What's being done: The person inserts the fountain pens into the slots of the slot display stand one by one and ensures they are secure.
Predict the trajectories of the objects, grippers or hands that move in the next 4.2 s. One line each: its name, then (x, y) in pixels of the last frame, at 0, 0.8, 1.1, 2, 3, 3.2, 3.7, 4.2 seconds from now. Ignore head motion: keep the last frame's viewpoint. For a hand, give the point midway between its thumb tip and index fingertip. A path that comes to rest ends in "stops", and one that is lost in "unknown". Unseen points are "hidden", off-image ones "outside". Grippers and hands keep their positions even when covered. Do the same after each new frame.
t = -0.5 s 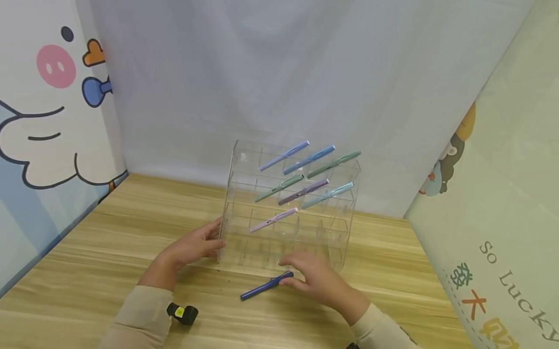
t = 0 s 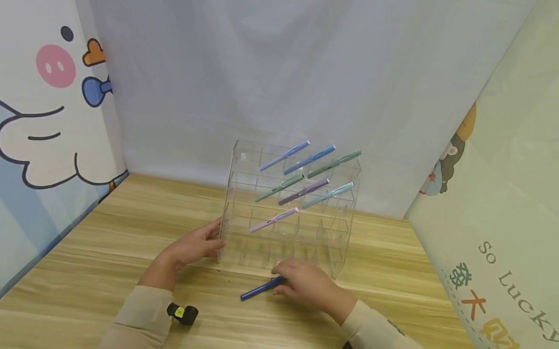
dark blue fountain pen: (266, 286) (266, 284) (266, 288) (289, 263) (326, 209) (326, 209) (320, 211) (308, 219)
right hand: (270, 277) (278, 276) (279, 278) (294, 254) (333, 197) (334, 196) (325, 199) (315, 204)

